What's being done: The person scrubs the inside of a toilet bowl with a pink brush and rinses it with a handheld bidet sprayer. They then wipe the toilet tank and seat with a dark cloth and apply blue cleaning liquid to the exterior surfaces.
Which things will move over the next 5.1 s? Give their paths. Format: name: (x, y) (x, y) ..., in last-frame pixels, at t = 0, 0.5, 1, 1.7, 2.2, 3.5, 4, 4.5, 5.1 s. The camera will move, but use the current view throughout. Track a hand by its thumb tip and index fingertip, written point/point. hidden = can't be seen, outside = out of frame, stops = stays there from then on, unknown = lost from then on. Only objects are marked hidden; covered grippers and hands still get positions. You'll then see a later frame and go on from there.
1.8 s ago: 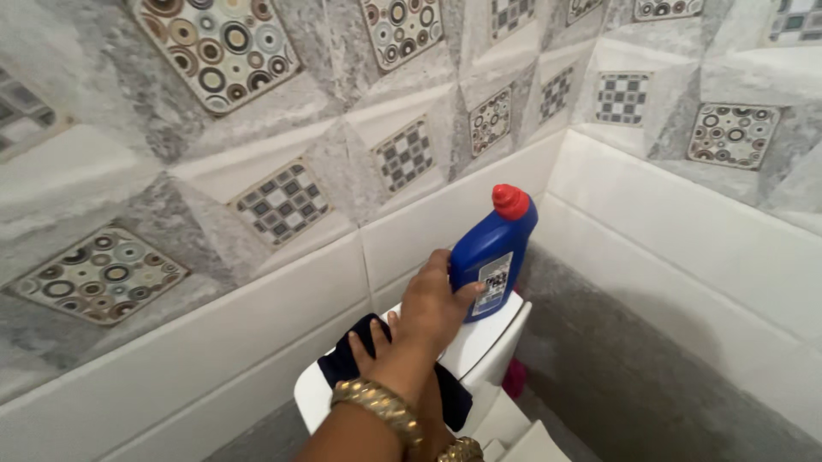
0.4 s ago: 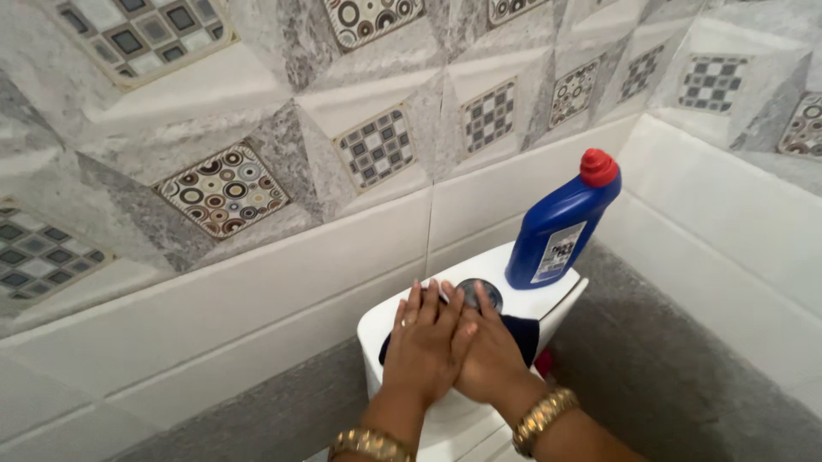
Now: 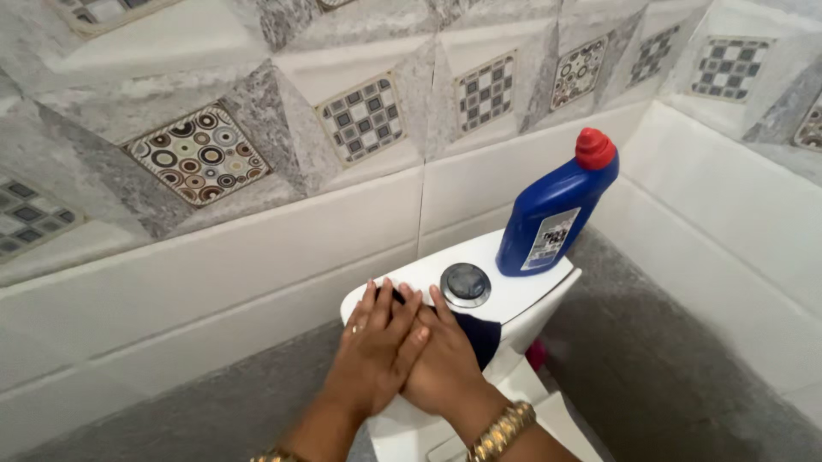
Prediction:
dark navy cloth: (450, 334) (473, 325) (409, 337) (400, 333) (393, 374) (472, 430) (410, 397) (419, 391) (446, 370)
left hand: (425, 333)/(416, 294) (458, 307)/(433, 268) (420, 355)/(405, 318) (408, 365)/(393, 323) (367, 393)/(385, 358) (416, 407)/(413, 387) (384, 384)/(402, 355) (384, 389)/(402, 371) (394, 389)/(403, 375)
right hand: (383, 360)/(375, 305) (400, 343)/(400, 282) (434, 363)/(416, 337) (417, 364)/(407, 331) (401, 386)/(395, 365) (498, 424)/(497, 389) (408, 382)/(440, 372) (391, 407)/(413, 388) (413, 385)/(440, 362)

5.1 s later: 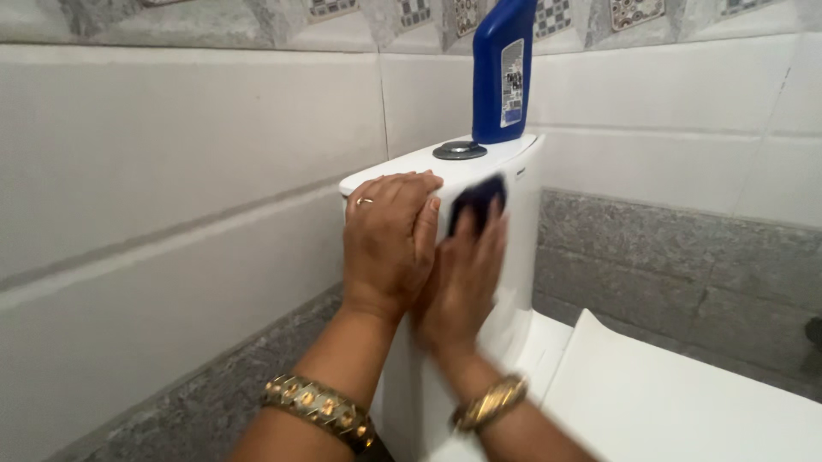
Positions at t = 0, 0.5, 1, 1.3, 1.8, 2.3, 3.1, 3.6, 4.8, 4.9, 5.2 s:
dark navy cloth: (475, 212) (472, 251) (516, 246) (538, 172) (545, 177) (532, 294) (539, 248) (497, 204) (502, 307) (501, 237) (486, 378)
left hand: (432, 197)/(436, 183) (429, 196)/(431, 186) (439, 202)/(428, 185) (442, 207)/(429, 187) (443, 207)/(428, 185) (438, 206)/(425, 184) (438, 210)/(425, 185) (437, 211)/(424, 185) (434, 219)/(425, 192) stops
right hand: (443, 254)/(464, 213) (443, 283)/(470, 248) (495, 256)/(515, 235) (525, 192)/(536, 172) (536, 194)/(546, 179) (538, 254)/(515, 263) (535, 251)/(537, 243) (465, 241)/(491, 209) (477, 308)/(501, 299) (480, 275)/(499, 255) (492, 318)/(509, 306)

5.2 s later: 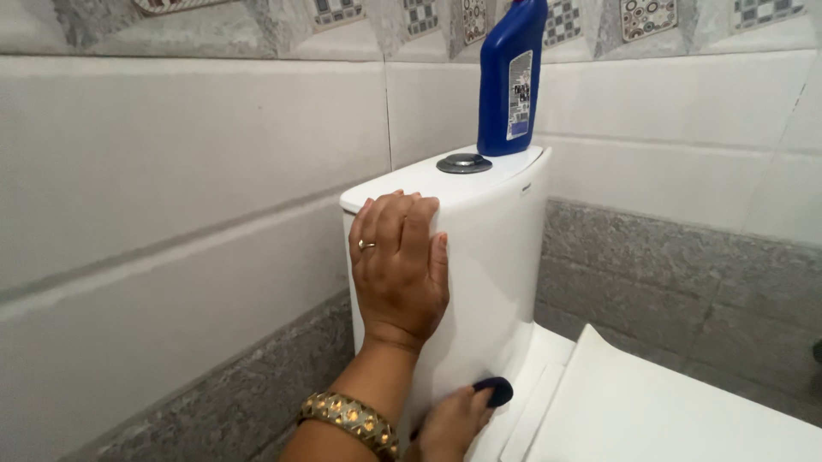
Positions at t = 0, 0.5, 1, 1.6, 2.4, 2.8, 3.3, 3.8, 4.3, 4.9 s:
dark navy cloth: (492, 391) (552, 258) (544, 333) (470, 439) (501, 423) (545, 371) (659, 438) outside (630, 355) (667, 452)
left hand: (444, 232)/(433, 200) (441, 233)/(431, 200) (440, 233)/(429, 199) (443, 250)/(426, 202) (462, 315)/(447, 232) (510, 390)/(508, 389) (602, 447)/(584, 392) (593, 435)/(582, 408) (623, 437)/(610, 417) (668, 461)/(649, 451)
right hand: (498, 329)/(516, 316) (537, 254)/(523, 258) (540, 298)/(509, 305) (449, 397)/(410, 414) (496, 357)/(474, 354) (568, 316)/(540, 318) (685, 401)/(645, 386) outside (617, 375)/(618, 345) outside

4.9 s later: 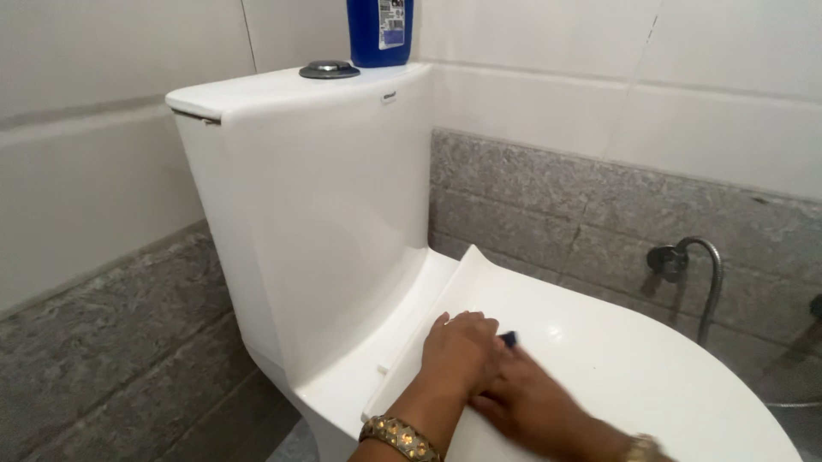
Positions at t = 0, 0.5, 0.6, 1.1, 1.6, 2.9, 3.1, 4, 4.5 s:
dark navy cloth: (506, 343) (524, 318) (541, 320) (709, 375) (616, 385) outside outside (476, 398) (465, 308)
left hand: (500, 347)/(490, 343) (531, 348)/(513, 335) (562, 359)/(540, 334) (761, 456)/(713, 406) outside/(613, 432) outside outside outside/(467, 459) (513, 389)/(472, 348)
right hand: (483, 402)/(470, 372) (518, 345)/(500, 322) (543, 356)/(528, 319) (694, 416)/(694, 359) (611, 429)/(606, 365) outside outside/(767, 451) (465, 458)/(455, 398) (464, 347)/(452, 305)

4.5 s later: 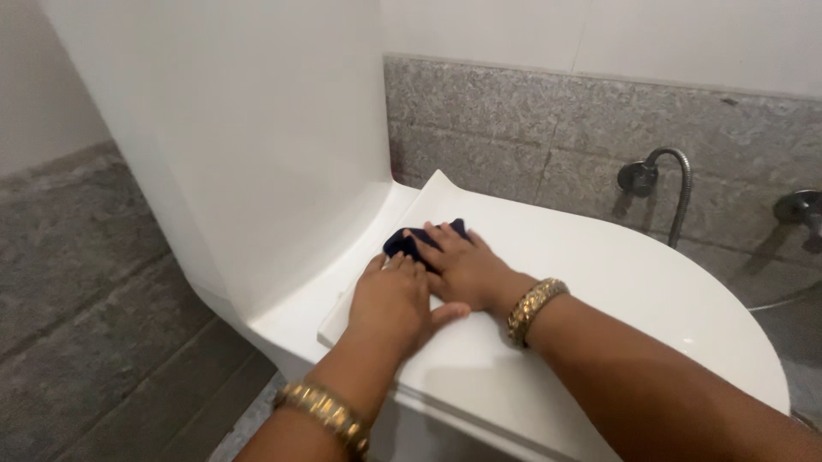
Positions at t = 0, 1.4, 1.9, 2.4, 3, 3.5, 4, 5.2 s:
dark navy cloth: (419, 240) (630, 243) (699, 298) (672, 391) (403, 331) (412, 296) (460, 300) (468, 292)
left hand: (467, 313)/(427, 280) (708, 305)/(664, 293) (794, 414)/(696, 345) outside/(650, 444) (375, 382)/(365, 384) (377, 372)/(376, 347) (461, 312)/(443, 268) (453, 294)/(455, 277)
right hand: (421, 281)/(408, 241) (630, 281)/(615, 248) (695, 341)/(685, 291) (666, 440)/(660, 376) (378, 391)/(382, 331) (411, 328)/(414, 286) (402, 122)/(414, 102) outside

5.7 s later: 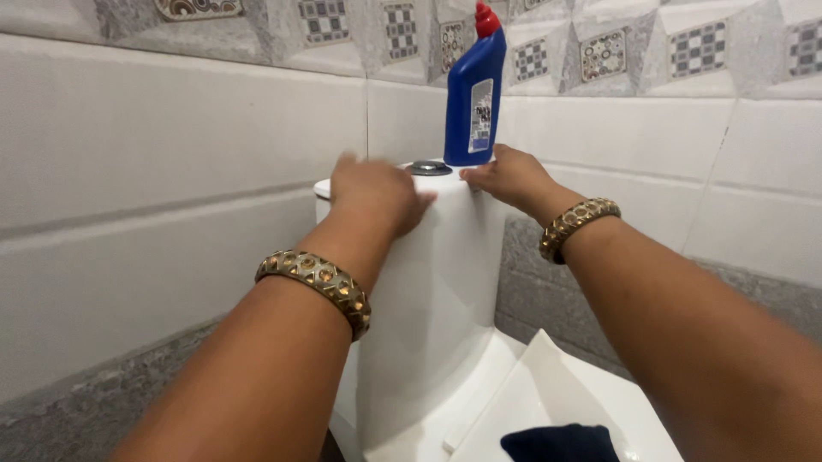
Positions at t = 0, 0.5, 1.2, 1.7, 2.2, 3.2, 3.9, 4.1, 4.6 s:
blue cleaner bottle with red cap: (474, 91) (474, 91) (472, 97) (569, 105) (599, 294) outside outside outside outside
left hand: (434, 194)/(403, 193) (436, 196)/(400, 205) (435, 201)/(408, 211) (437, 211)/(405, 219) (453, 239)/(435, 122) (793, 412)/(804, 377) outside outside (478, 381)/(487, 373)
right hand: (463, 175)/(479, 165) (445, 150)/(521, 103) (440, 153)/(505, 111) (516, 152)/(592, 101) (577, 398)/(634, 235) outside outside outside outside/(695, 443)

